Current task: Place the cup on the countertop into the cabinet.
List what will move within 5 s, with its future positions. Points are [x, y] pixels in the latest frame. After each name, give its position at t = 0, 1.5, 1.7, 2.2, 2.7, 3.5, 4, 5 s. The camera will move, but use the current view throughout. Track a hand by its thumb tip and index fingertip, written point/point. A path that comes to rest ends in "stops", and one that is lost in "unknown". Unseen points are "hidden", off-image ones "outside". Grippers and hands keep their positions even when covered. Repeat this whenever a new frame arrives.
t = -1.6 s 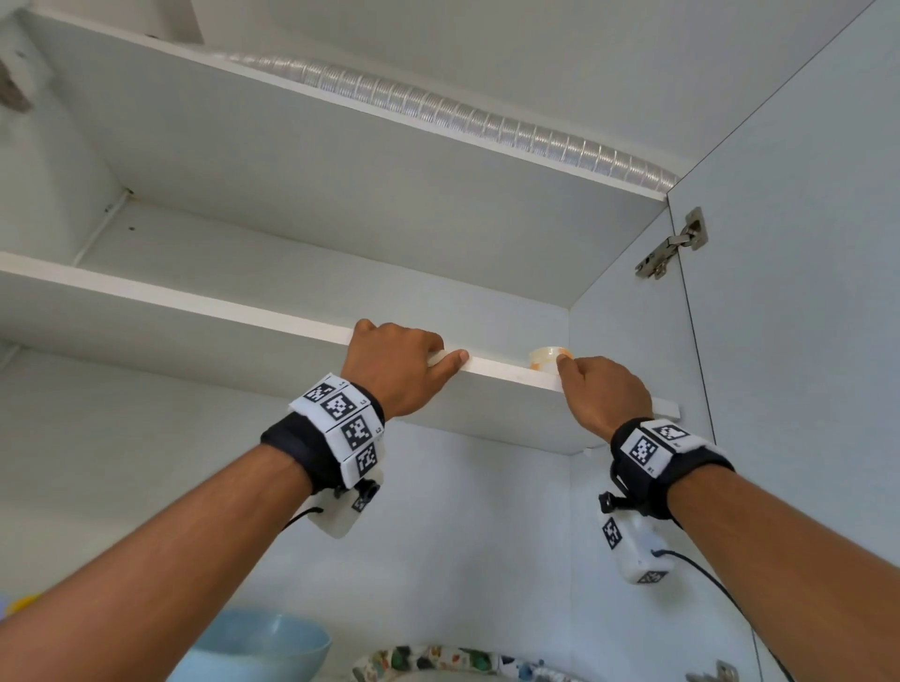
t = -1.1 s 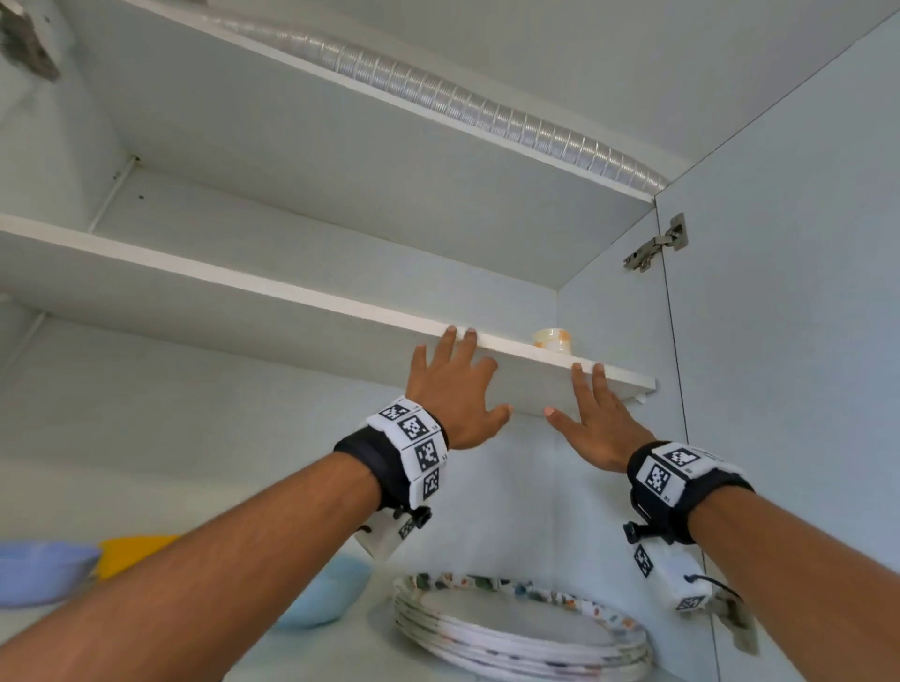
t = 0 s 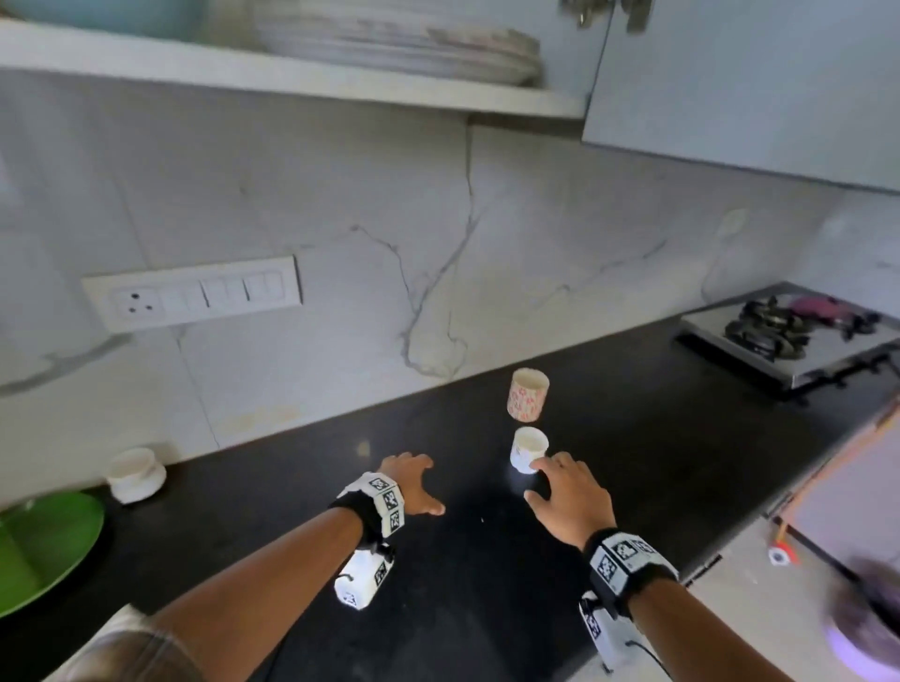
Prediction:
small white cup with multicolored floral print: [529, 450] [480, 436] [465, 382] [379, 37] outside outside outside outside
left hand: [448, 511]/[430, 463] [433, 502]/[418, 491] [418, 440]/[410, 426] outside unknown
right hand: [528, 493]/[533, 467] [474, 462]/[469, 404] [456, 414]/[449, 345] [327, 110]/outside unknown

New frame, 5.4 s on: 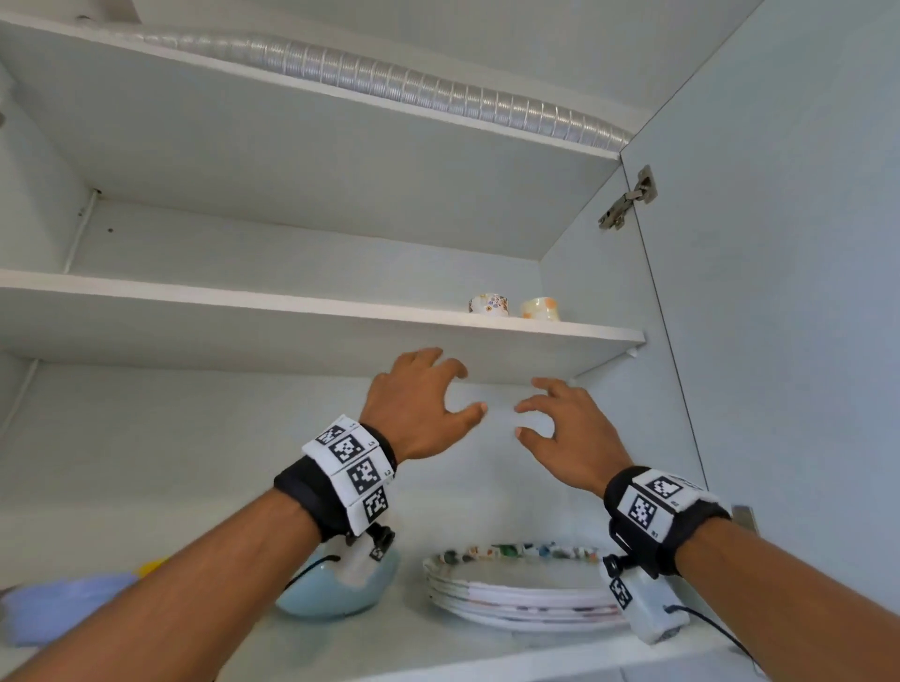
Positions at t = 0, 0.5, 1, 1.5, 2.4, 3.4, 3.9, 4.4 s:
white mug with red flower pattern: outside outside outside outside outside outside outside [533, 371]
left hand: [485, 406]/[466, 372] outside outside outside outside outside [443, 603]/[430, 612] [381, 335]/[375, 323]
right hand: [518, 430]/[515, 411] outside outside outside outside outside outside/[586, 612] [518, 353]/[541, 332]

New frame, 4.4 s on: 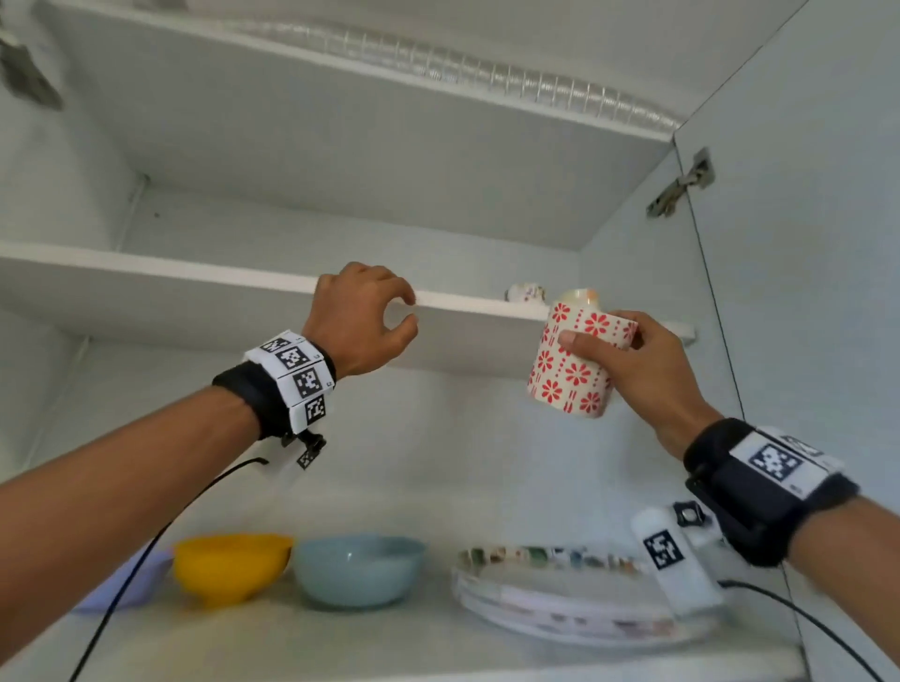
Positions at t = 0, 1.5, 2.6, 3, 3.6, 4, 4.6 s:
white mug with red flower pattern: [579, 360] [476, 275] stops
left hand: [419, 319]/[411, 307] [427, 295]/[399, 302] [422, 363]/[422, 291] [424, 500]/[428, 452] outside unknown
right hand: [564, 340]/[587, 320] [453, 263]/[492, 266] [498, 363]/[510, 313] [513, 522]/[514, 507] outside unknown

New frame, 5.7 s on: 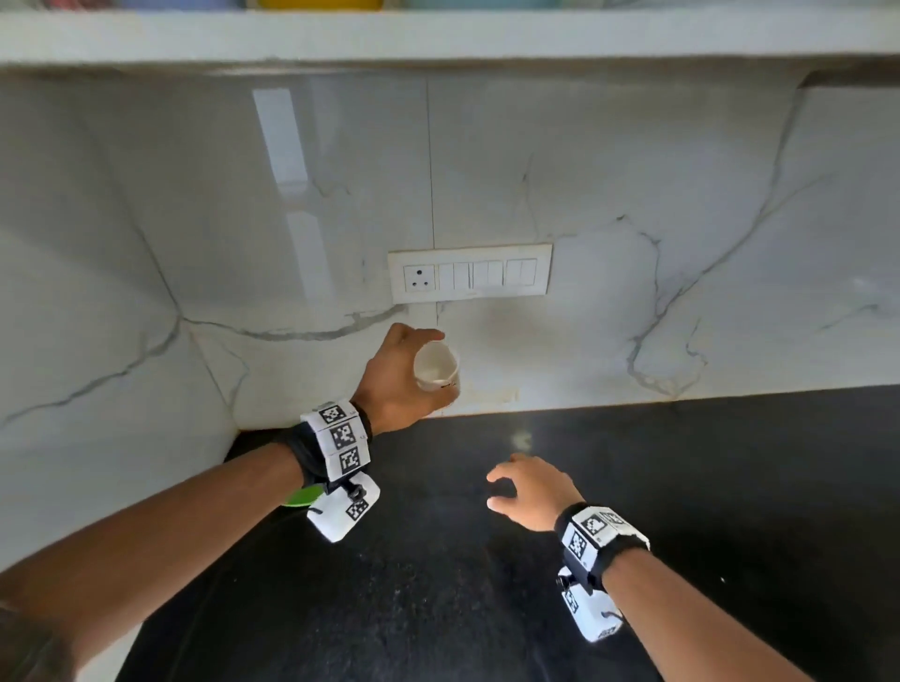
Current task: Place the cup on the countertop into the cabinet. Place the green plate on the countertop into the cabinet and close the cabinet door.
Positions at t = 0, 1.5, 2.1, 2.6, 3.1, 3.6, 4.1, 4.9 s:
small white cup with lettering: [436, 367] hidden outside outside outside outside stops

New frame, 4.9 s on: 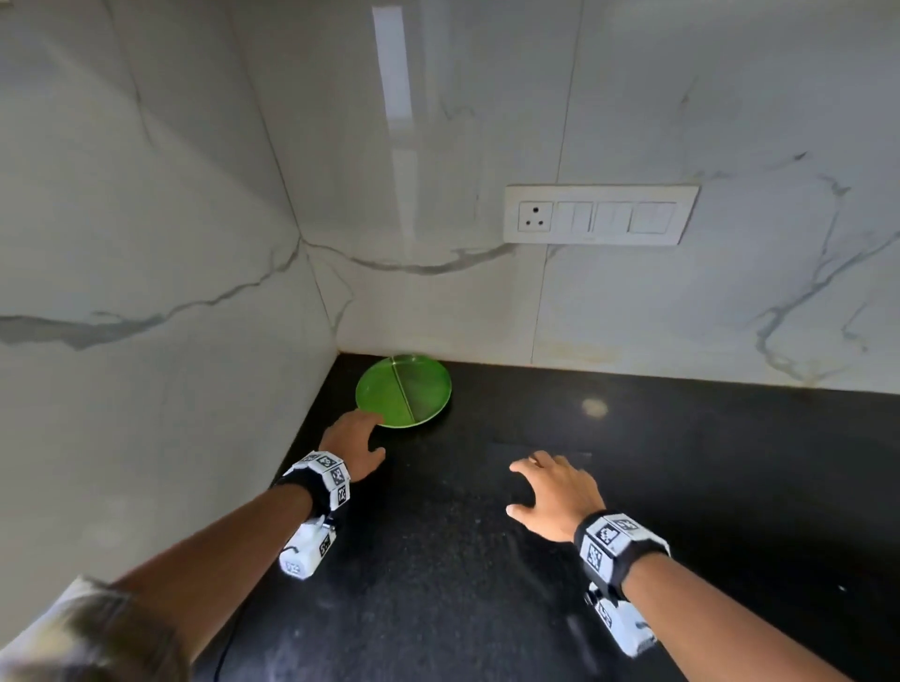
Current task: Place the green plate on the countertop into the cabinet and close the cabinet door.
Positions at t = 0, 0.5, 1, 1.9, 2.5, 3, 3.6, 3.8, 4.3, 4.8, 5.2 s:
green divided plate: [404, 391] [400, 386] [401, 374] outside hidden hidden hidden hidden hidden hidden hidden
left hand: [383, 451]/[379, 419] [402, 432]/[405, 409] [405, 402]/[412, 399] [799, 352]/[793, 338] unknown
right hand: [508, 506]/[512, 465] [486, 508]/[500, 466] [485, 507]/[501, 466] [748, 453]/[748, 444] outside unknown

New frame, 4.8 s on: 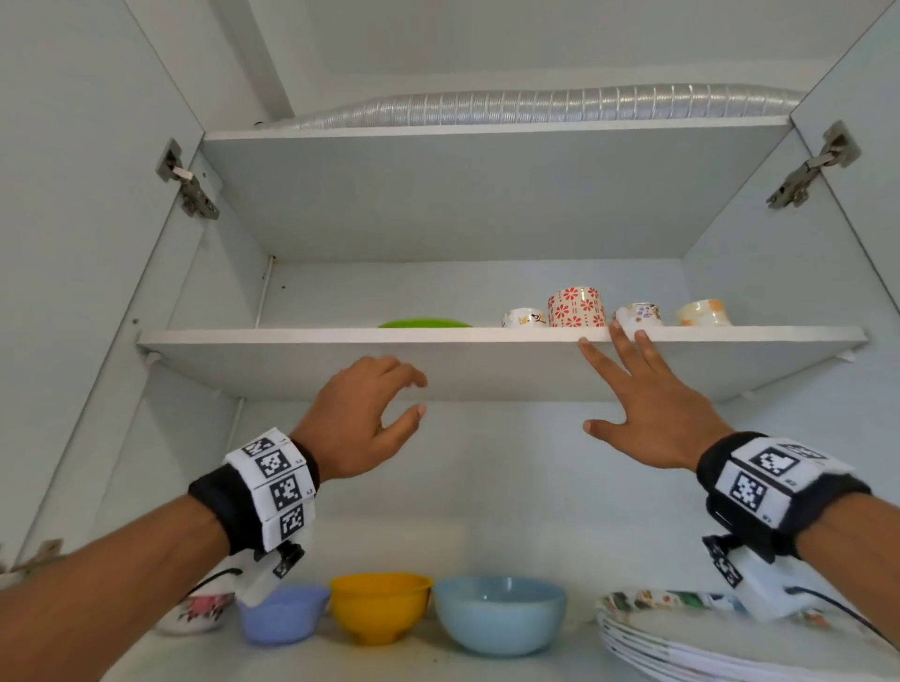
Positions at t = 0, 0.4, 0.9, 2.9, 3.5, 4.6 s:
taupe cabinet door with white inside: [70, 274] [70, 274] [70, 274] hidden [244, 443] [252, 443]
taupe cabinet door with white inside: [858, 155] [858, 155] [858, 155] hidden [794, 442] [793, 454]
left hand: [420, 412]/[421, 392] [345, 526]/[354, 459] unknown
right hand: [583, 422]/[586, 338] [719, 532]/[703, 483] unknown

